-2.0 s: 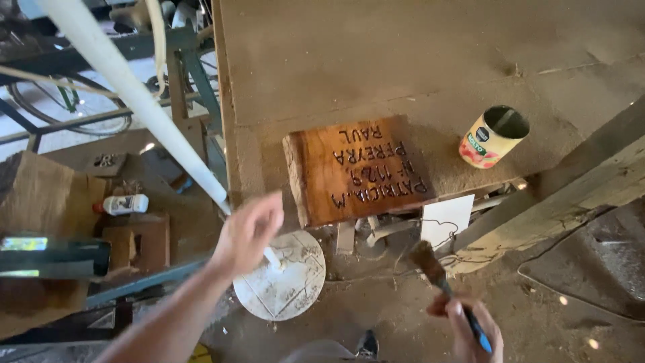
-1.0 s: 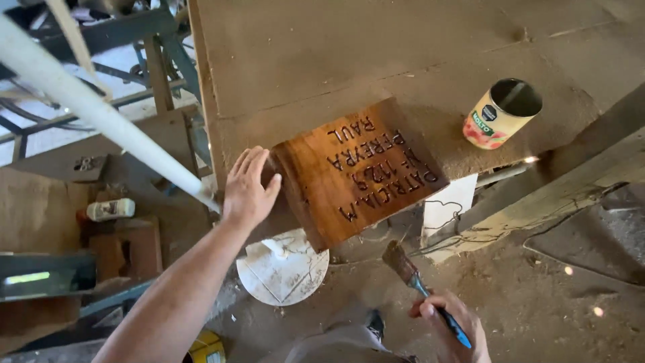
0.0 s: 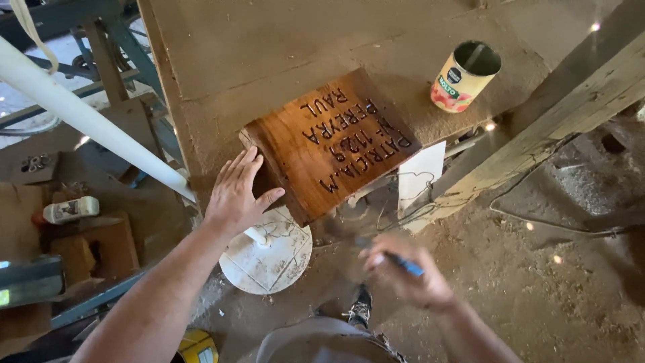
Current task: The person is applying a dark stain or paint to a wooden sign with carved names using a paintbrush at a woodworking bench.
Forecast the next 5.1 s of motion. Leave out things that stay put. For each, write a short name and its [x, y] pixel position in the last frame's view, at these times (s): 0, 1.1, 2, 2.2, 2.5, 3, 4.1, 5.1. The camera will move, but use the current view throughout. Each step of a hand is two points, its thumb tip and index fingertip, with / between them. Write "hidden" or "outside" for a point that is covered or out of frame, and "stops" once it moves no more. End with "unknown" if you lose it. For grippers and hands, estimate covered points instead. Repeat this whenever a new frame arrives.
blue-handled paintbrush: [373, 249] [363, 246] [417, 204] [363, 260] [408, 218] [345, 228] [357, 209] [387, 225]
left hand: [282, 191]/[260, 156] [285, 188]/[264, 154] [287, 189]/[266, 155] [289, 186]/[264, 154] [286, 188]/[263, 156] [276, 191]/[255, 157] [254, 187]/[254, 158] [257, 189]/[256, 158]
right hand: [380, 269]/[373, 265] [372, 260]/[369, 271] [427, 216]/[431, 211] [362, 272]/[366, 281] [426, 231]/[407, 226] [337, 240]/[356, 257] [358, 210]/[366, 224] [392, 232]/[384, 244]

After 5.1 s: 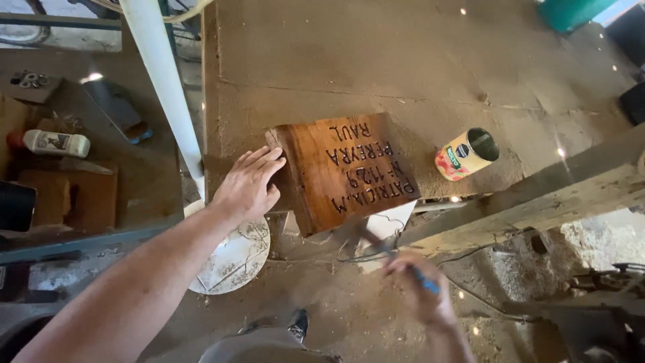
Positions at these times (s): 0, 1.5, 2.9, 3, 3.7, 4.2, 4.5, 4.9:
blue-handled paintbrush: [396, 258] [341, 298] [453, 241] [459, 238] [391, 279] [340, 287] [363, 276] [409, 258]
right hand: [402, 266]/[386, 275] [340, 307]/[333, 312] [448, 250]/[440, 254] [448, 248]/[442, 249] [389, 288]/[384, 293] [324, 298]/[327, 302] [369, 286]/[355, 295] [404, 263]/[395, 266]

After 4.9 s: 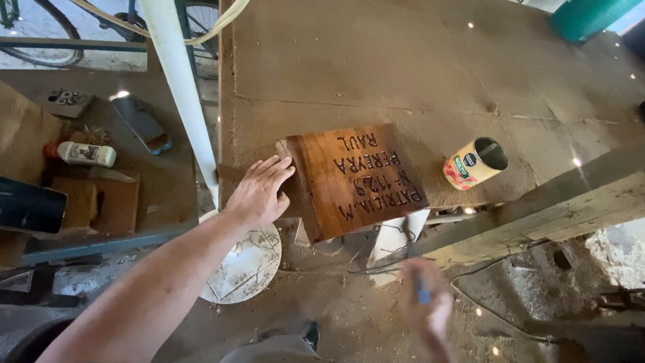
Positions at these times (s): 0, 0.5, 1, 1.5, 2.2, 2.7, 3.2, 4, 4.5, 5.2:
blue-handled paintbrush: [414, 260] [401, 266] [357, 287] [425, 252] [392, 260] [411, 247] [413, 253] [376, 271] [462, 248] [440, 245]
right hand: [409, 265]/[401, 268] [402, 270]/[387, 277] [350, 295]/[347, 300] [435, 259]/[417, 266] [400, 271]/[388, 275] [423, 252]/[396, 251] [420, 254]/[404, 264] [383, 280]/[371, 287] [451, 247]/[443, 251] [436, 247]/[426, 248]

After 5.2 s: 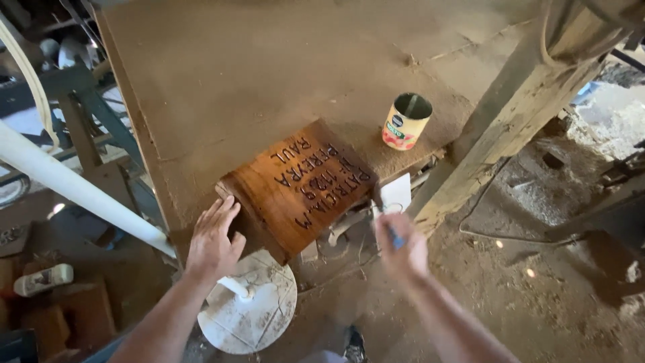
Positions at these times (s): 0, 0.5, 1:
blue-handled paintbrush: [385, 216] [343, 274] [314, 306]
right hand: [380, 221]/[377, 224] [339, 285]/[338, 291] [310, 326]/[316, 330]

